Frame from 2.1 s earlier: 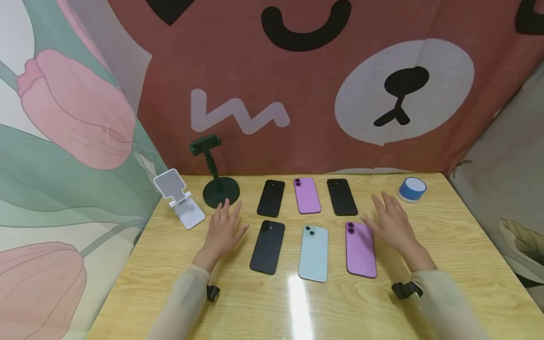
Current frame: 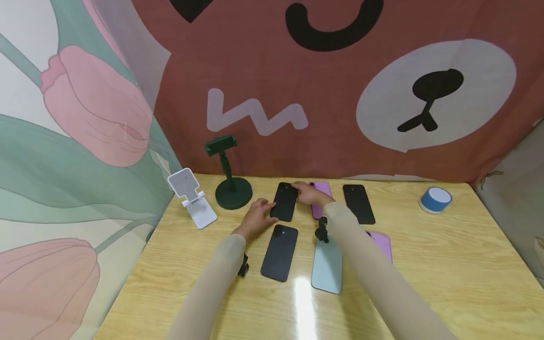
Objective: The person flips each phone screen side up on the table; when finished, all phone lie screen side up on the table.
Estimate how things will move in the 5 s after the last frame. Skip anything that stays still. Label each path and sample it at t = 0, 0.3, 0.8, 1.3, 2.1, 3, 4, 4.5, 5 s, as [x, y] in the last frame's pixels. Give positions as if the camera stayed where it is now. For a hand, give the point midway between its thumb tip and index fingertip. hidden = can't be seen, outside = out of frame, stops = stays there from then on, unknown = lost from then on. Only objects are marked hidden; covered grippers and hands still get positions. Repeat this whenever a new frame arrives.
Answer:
left hand: [279, 211] [280, 211] [280, 212] [280, 211] [279, 207] [283, 206] [291, 205] [288, 198] [280, 194]
right hand: [296, 190] [296, 192] [295, 190] [293, 187] [296, 184] [298, 183] [297, 182] stops

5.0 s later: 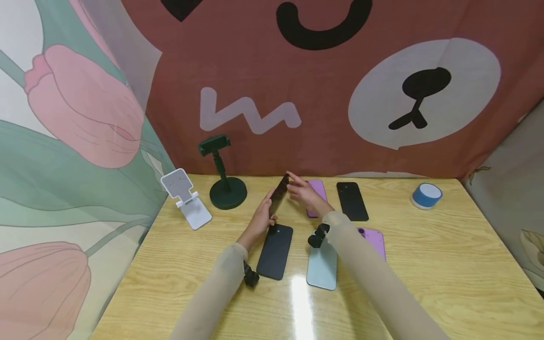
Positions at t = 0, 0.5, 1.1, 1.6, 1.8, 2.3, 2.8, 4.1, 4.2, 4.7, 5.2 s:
left hand: [274, 193] [268, 192] [268, 198] [276, 204] [275, 203] [274, 203] [274, 203] [274, 201] [275, 201] stops
right hand: [290, 178] [290, 182] [292, 182] [294, 180] [293, 180] [292, 179] [292, 181] [291, 186] [292, 187] stops

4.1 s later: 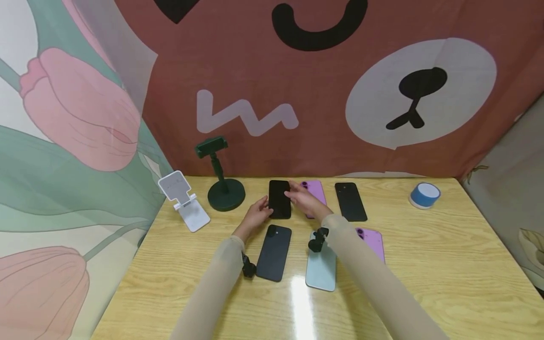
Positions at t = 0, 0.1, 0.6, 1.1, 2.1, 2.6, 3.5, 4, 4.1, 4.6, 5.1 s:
left hand: [272, 202] [274, 203] [275, 205] [277, 205] [308, 203] [313, 206] [314, 208] [318, 211] [318, 210] [315, 208] [316, 206]
right hand: [290, 187] [290, 188] [290, 192] [292, 191] [321, 182] [318, 182] [318, 184] [322, 185] [322, 184] [325, 180] [326, 178]

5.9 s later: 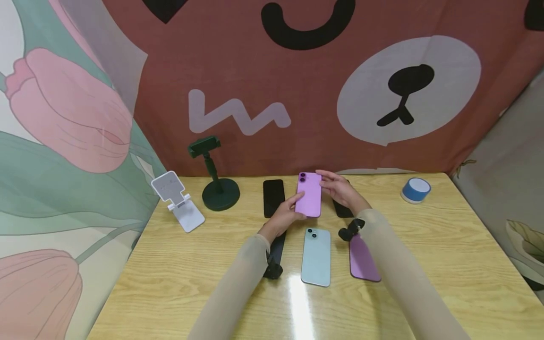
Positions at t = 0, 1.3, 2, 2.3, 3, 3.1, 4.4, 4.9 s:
left hand: [308, 204] [314, 200] [308, 189] [304, 187] [302, 192] [303, 193] [306, 194] [307, 196]

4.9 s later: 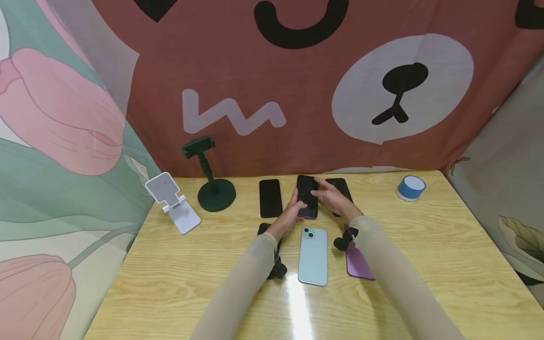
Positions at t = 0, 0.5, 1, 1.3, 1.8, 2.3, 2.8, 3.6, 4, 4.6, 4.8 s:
right hand: [316, 184] [315, 185] [315, 187] [315, 188] [314, 191] [315, 192] [314, 192] [331, 181] [347, 175] [347, 180] [344, 179]

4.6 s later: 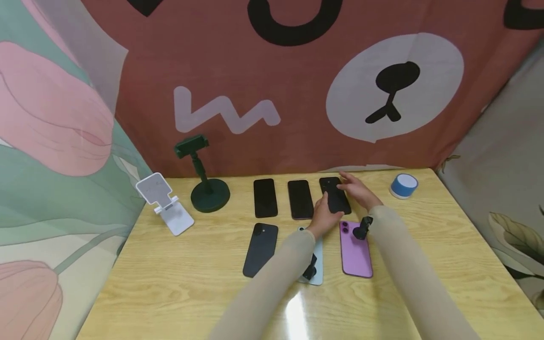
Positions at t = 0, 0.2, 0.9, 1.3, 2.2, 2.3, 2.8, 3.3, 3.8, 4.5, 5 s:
right hand: [341, 178] [338, 178] [338, 179] [338, 180] [342, 181] [343, 180] [350, 176] stops

